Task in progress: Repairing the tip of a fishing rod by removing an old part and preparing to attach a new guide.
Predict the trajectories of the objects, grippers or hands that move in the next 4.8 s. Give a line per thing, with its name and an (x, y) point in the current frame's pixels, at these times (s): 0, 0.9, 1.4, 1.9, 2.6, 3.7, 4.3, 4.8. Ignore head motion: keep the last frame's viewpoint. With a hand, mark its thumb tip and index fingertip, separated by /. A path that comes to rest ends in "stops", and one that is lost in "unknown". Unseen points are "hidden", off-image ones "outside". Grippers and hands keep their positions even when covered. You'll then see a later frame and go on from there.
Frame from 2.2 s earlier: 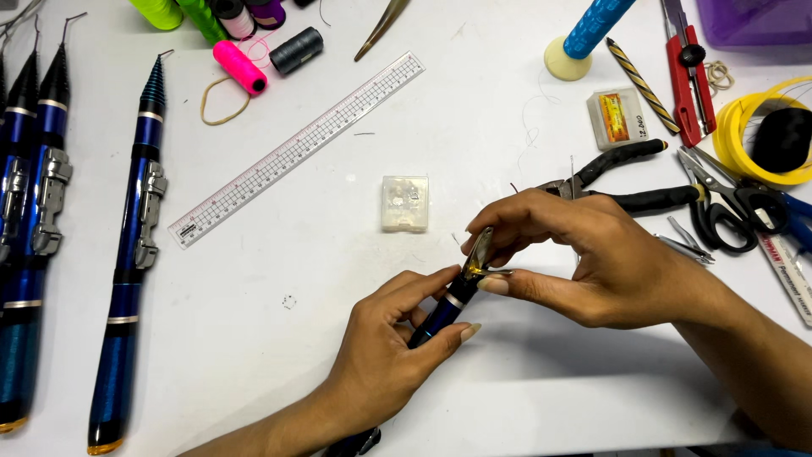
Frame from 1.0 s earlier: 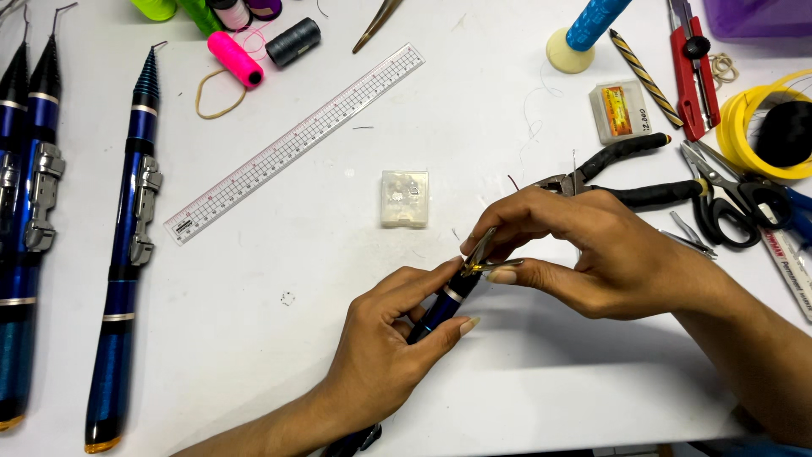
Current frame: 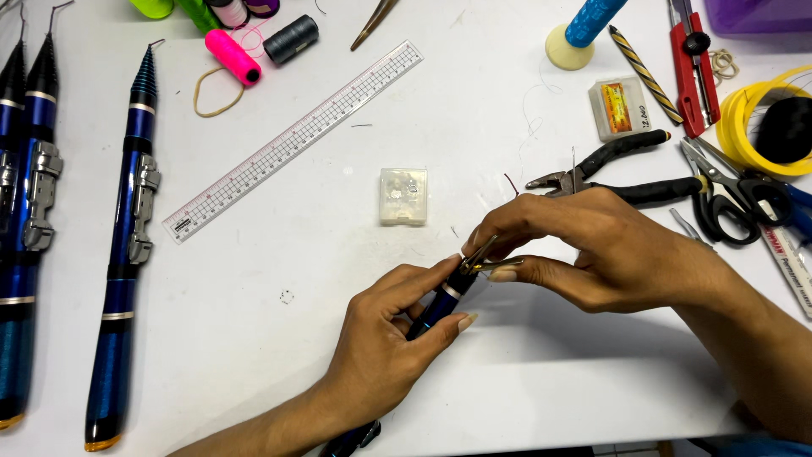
blue telescopic fishing rod: (424, 326) (423, 331) (424, 331) (422, 330) (404, 312) (400, 303) (402, 257) (399, 243)
metal nail clipper: (481, 260) (553, 275) (518, 236) (506, 246) (519, 320) stops
left hand: (465, 317)/(458, 255) (469, 316)/(439, 241) (469, 319)/(459, 260) (465, 317)/(441, 242) (441, 287)/(411, 225) (433, 275)/(404, 218) (423, 262)/(395, 217) (412, 250)/(406, 227)
right hand: (504, 273)/(479, 243) (544, 304)/(552, 290) (524, 267)/(529, 183) (520, 278)/(510, 212) (516, 295)/(530, 276) (544, 99)/(511, 71) (527, 82)/(521, 88) (575, 92)/(556, 64)

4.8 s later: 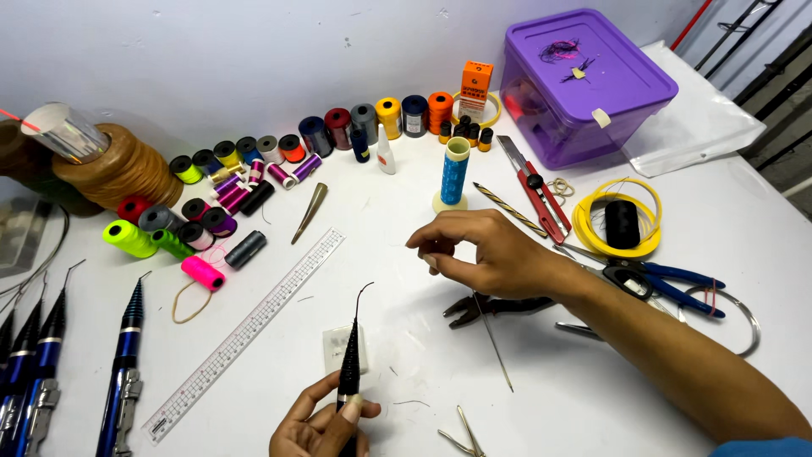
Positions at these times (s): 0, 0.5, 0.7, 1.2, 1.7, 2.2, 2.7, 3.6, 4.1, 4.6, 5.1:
blue telescopic fishing rod: (348, 394) (343, 400) (343, 404) (347, 455) outside outside outside outside outside outside outside
left hand: (358, 398)/(354, 377) (349, 391)/(367, 376) (351, 394)/(371, 380) (390, 437)/(406, 398) (400, 455)/outside (394, 444)/outside (392, 442)/outside (397, 451)/outside outside outside/(383, 421) outside/(412, 425)
right hand: (428, 259)/(409, 246) (442, 291)/(424, 286) (441, 329)/(426, 321) (441, 441)/(422, 434) (438, 442)/(419, 427) outside/(405, 453) outside/(398, 431) (444, 452)/(448, 449) outside (449, 456)/outside outside

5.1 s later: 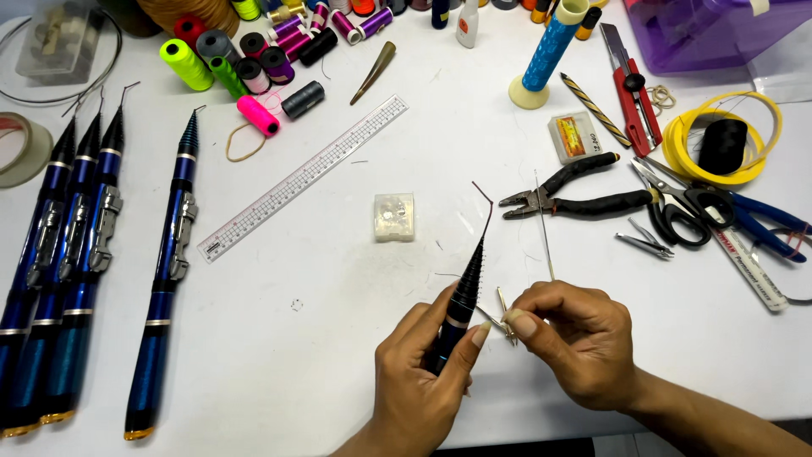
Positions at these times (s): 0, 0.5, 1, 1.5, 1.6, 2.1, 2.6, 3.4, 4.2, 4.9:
left hand: (481, 332)/(465, 281) (477, 339)/(430, 297) (474, 341)/(441, 316) (476, 340)/(457, 312) (476, 340)/(457, 312) (475, 342)/(454, 311) (473, 349)/(449, 309) (469, 349)/(448, 308) (495, 365)/(448, 311) (470, 347)/(445, 314)
right hand: (517, 319)/(513, 324) (523, 320)/(520, 328) (518, 325)/(517, 332) (516, 323)/(513, 330) (517, 324)/(514, 331) (515, 324)/(514, 331) (510, 317)/(509, 326) (487, 328)/(487, 333) (486, 380)/(502, 386) (515, 361)/(503, 341)

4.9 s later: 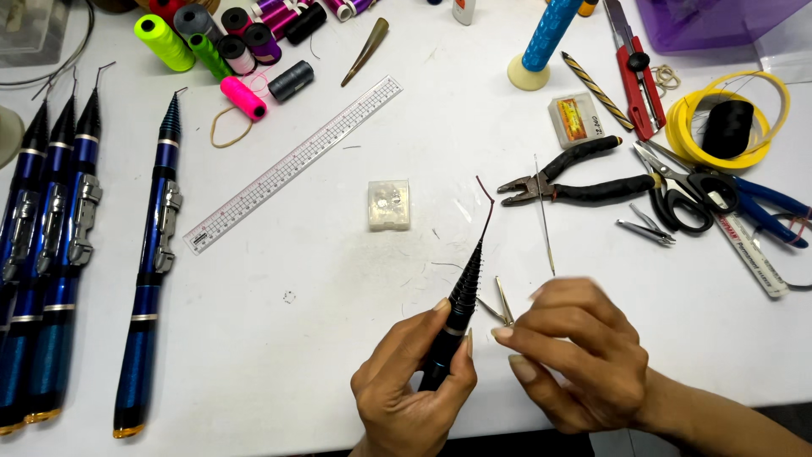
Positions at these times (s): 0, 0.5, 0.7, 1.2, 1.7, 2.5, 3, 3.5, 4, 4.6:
blue telescopic fishing rod: (441, 355) (445, 356) (445, 357) (445, 357) (394, 344) (410, 345) stops
long thin metal needle: (544, 216) (544, 216) (544, 216) (544, 216) (544, 207) (460, 215) (452, 216) (452, 215) (536, 257) (506, 327)
left hand: (468, 339)/(442, 306) (470, 338)/(446, 308) (470, 338)/(446, 308) (470, 339)/(447, 307) (419, 331)/(380, 295) (434, 332)/(409, 288) stops
right hand: (515, 354)/(503, 334) (505, 339)/(492, 313) (505, 342)/(490, 317) (529, 324)/(516, 300) (545, 229)/(569, 232) (469, 220)/(475, 222) (460, 218)/(461, 219) (459, 218)/(462, 218) (552, 266)/(556, 271) (526, 334)/(529, 325)

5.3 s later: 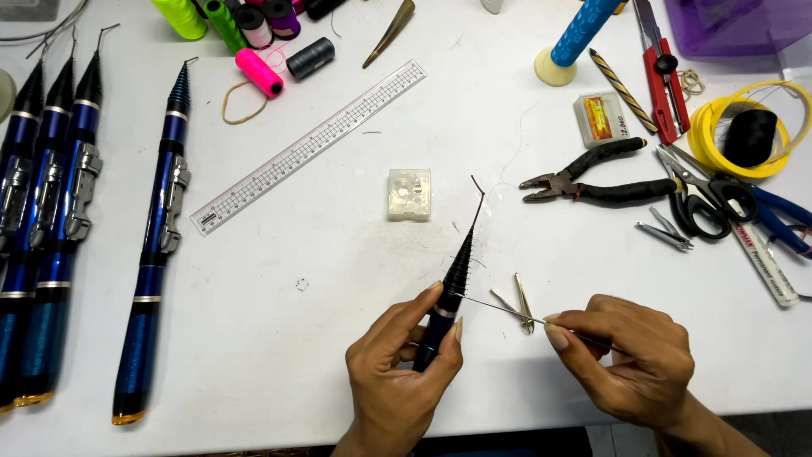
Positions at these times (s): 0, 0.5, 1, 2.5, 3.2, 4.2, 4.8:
long thin metal needle: (535, 320) (561, 316) (506, 216) (537, 328) (536, 322) (636, 208) (566, 200)
right hand: (552, 326)/(555, 319) (576, 318)/(581, 314) (516, 220)/(522, 220) (558, 333)/(566, 326) (553, 328)/(558, 320) (651, 214)/(655, 224) (566, 216)/(584, 230)

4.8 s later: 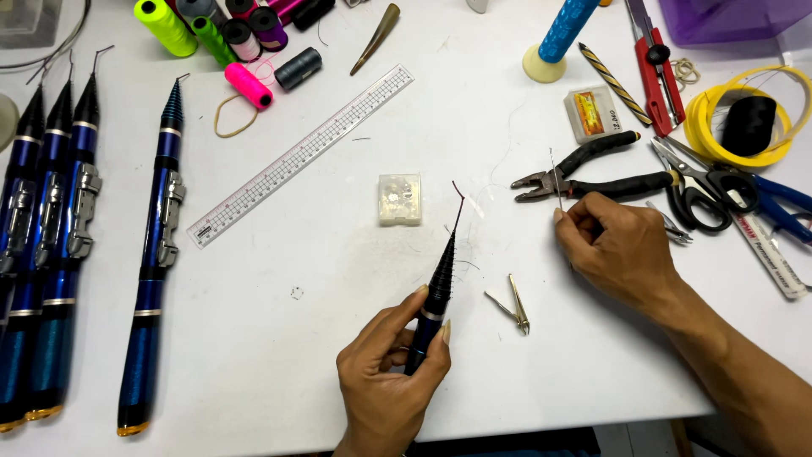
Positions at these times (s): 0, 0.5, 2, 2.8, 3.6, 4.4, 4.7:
blue telescopic fishing rod: (421, 343) (424, 340) (413, 305) (406, 307) stops
left hand: (446, 333)/(422, 287) (448, 331)/(426, 284) (441, 292)/(444, 251) (435, 295)/(436, 253) (440, 298)/(440, 256) (438, 299)/(438, 254) (437, 300)/(432, 247)

